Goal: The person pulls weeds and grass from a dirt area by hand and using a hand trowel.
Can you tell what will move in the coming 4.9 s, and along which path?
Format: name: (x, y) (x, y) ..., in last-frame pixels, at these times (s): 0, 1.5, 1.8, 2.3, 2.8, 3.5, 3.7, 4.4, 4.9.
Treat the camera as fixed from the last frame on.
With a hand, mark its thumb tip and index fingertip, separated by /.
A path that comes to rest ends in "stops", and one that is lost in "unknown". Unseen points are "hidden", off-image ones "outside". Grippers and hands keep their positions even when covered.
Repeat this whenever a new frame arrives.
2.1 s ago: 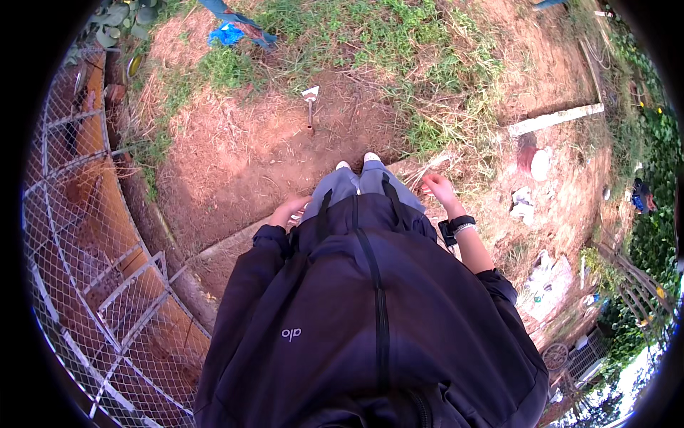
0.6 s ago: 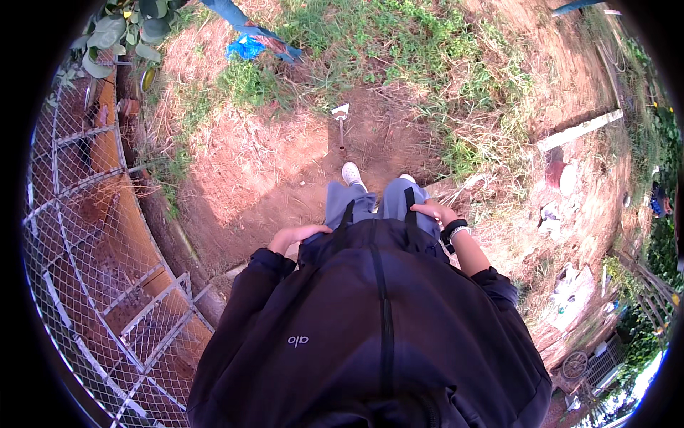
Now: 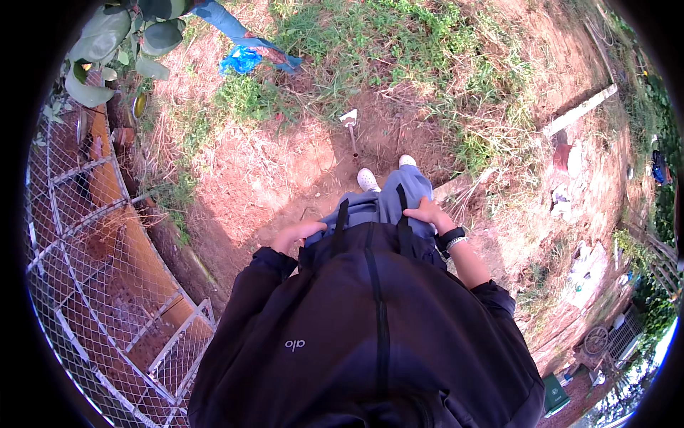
left hand: (323, 229)/(326, 229) (342, 195)/(347, 194) (342, 215)/(339, 204) (331, 195)/(318, 183) (314, 181)/(310, 179) (298, 170)/(299, 174) (289, 171)/(292, 174) (298, 196)/(291, 201) (303, 148)/(306, 149)
right hand: (404, 213)/(425, 201) (422, 195)/(436, 192) (411, 204)/(425, 199) (383, 198)/(403, 191) (381, 184)/(386, 189) (353, 199)/(360, 207) (354, 202)/(360, 210) (367, 178)/(371, 183) (407, 126)/(406, 128)

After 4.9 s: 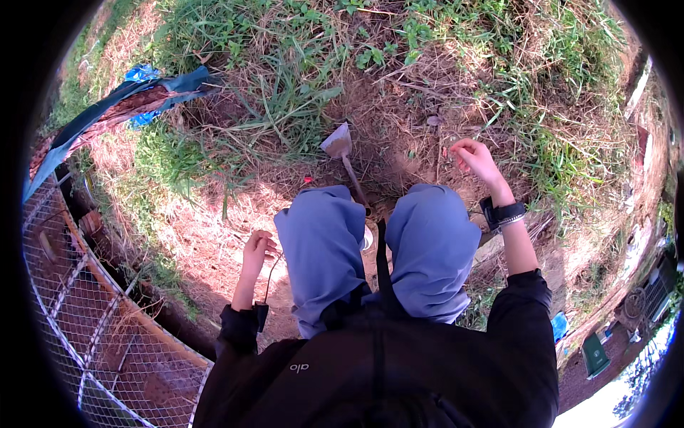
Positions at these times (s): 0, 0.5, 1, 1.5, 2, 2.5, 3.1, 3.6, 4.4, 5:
left hand: (264, 240)/(270, 239) (284, 193)/(289, 190) (301, 164)/(304, 160) (376, 77)/(376, 77) (348, 29)/(351, 33) (351, 46)/(354, 48) (370, 109)/(369, 108) (373, 105)/(371, 104) (330, 130)/(329, 122) (312, 144)/(311, 122)
right hand: (453, 149)/(449, 151) (403, 164)/(400, 162) (367, 190)/(366, 186) (316, 203)/(322, 189) (320, 238)/(331, 230) (328, 247)/(338, 238) (316, 222)/(316, 218) (302, 203)/(311, 200) (354, 203)/(362, 195) (369, 216)/(372, 204)

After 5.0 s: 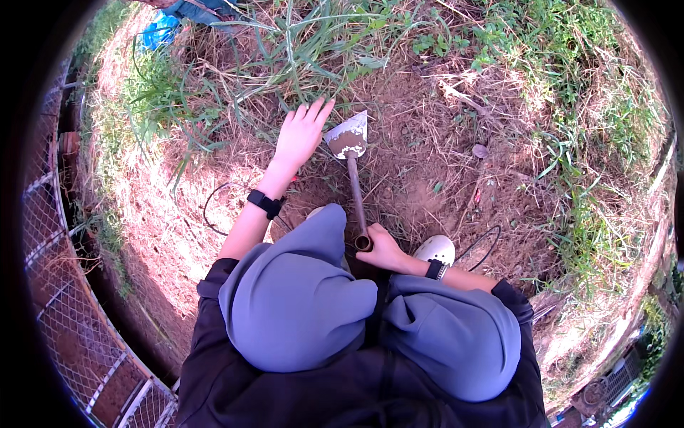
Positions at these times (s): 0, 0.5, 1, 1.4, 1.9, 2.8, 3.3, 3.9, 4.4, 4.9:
metal hand trowel with tube handle: (352, 165) (394, 150) (341, 132) (382, 141) (383, 134) (406, 146) (441, 139) (466, 165) (483, 212) (498, 154)
bunch of long green grass and weeds: (294, 75) (280, 94) (208, 120) (169, 171) (197, 151) (207, 175) (142, 176) (189, 190) hidden hidden
left hand: (319, 132)/(329, 99) (293, 125)/(285, 122) (182, 158)/(178, 162) (154, 204)/(160, 211) (227, 183)/(220, 137) (193, 192)/(198, 174) (143, 169)/(147, 157) (187, 189)/(186, 173) (267, 162)/(275, 139) (457, 102)/(483, 94)
right hand: (359, 253)/(367, 239) (435, 202)/(445, 199) (378, 169)/(390, 166) (429, 184)/(439, 181) (431, 173)/(441, 171) (449, 195)/(459, 198) (482, 200)/(490, 207) (490, 231)/(495, 237) (495, 281)/(501, 284) (510, 203)/(509, 211)

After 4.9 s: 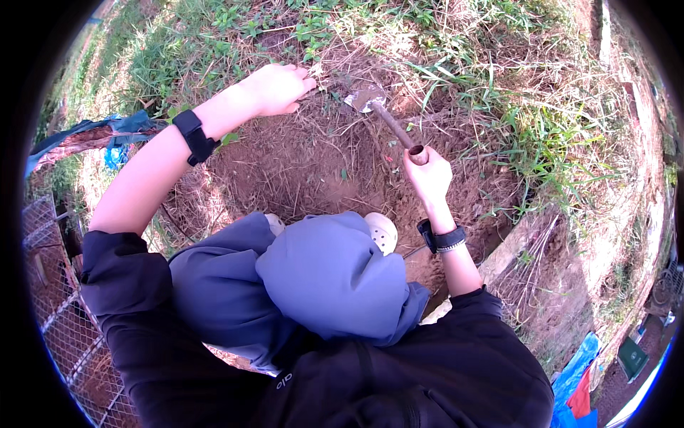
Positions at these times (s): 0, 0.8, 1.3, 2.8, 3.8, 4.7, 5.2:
metal hand trowel with tube handle: (385, 116) (427, 121) (431, 143) (421, 145) (421, 132) (422, 159) (436, 130)
tuft of dry grass stems: (331, 80) (388, 72) (384, 96) (377, 74) (381, 72) stops
left hand: (290, 106)/(309, 85) (365, 83)/(370, 73) (366, 104)/(364, 100) (376, 70)/(364, 73) (383, 65)/(362, 70) stops
right hand: (406, 152)/(416, 160) (433, 164)/(439, 174) (440, 193)/(445, 203) (433, 200)/(438, 208) (435, 175)/(443, 185) (432, 215)/(441, 223) (446, 179)/(449, 190)

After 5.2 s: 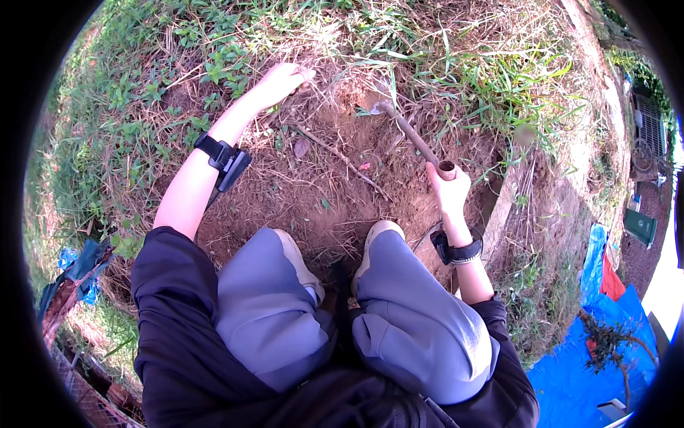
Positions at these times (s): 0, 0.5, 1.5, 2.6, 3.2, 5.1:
metal hand trowel with tube handle: (399, 120) (393, 119) (406, 171) (392, 129) (393, 126) (409, 146)
tuft of dry grass stems: (320, 76) (318, 103) (339, 78) (343, 77) (332, 74) (325, 69)
left hand: (317, 74)/(300, 89) (297, 128)/(286, 134) (328, 103)/(326, 78) (341, 88)/(324, 99) (326, 82)/(316, 95) (322, 79)/(317, 92)
right hand: (429, 166)/(435, 176) (414, 164)/(422, 167) (444, 232)/(452, 234) (422, 178)/(430, 180) (417, 170)/(426, 176) (440, 194)/(451, 197)

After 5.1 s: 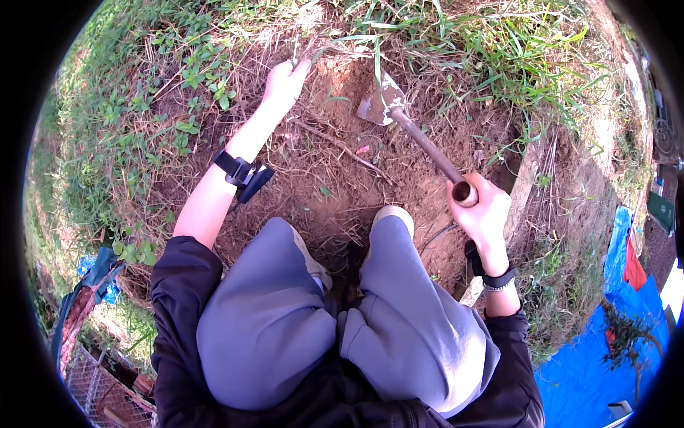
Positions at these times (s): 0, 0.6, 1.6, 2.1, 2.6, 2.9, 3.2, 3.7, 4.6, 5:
metal hand trowel with tube handle: (407, 125) (393, 131) (401, 95) (388, 59) (366, 29) (371, 81) (341, 57) (352, 72) (333, 58) (383, 78)
tuft of dry grass stems: (310, 50) (274, 31) (263, 11) (268, 17) (269, 17) (266, 12) (270, 14) (280, 49) (271, 36) (272, 35)
left hand: (307, 61)/(305, 76) (268, 35)/(272, 42) (253, 14)/(238, 21) (263, 28)/(253, 29) (262, 27)/(255, 27) (262, 26)/(252, 29) (265, 27)/(257, 29) (284, 76)/(268, 64) (268, 50)/(257, 53) (266, 50)/(256, 54)
right hand: (445, 178)/(458, 181) (446, 193)/(456, 198) (431, 145)/(441, 151) (425, 106)/(429, 116) (384, 49)/(387, 58) (407, 124)/(418, 128) (379, 90)/(392, 91) (398, 115)/(405, 121) (369, 92)/(386, 95) (433, 136)/(447, 136)

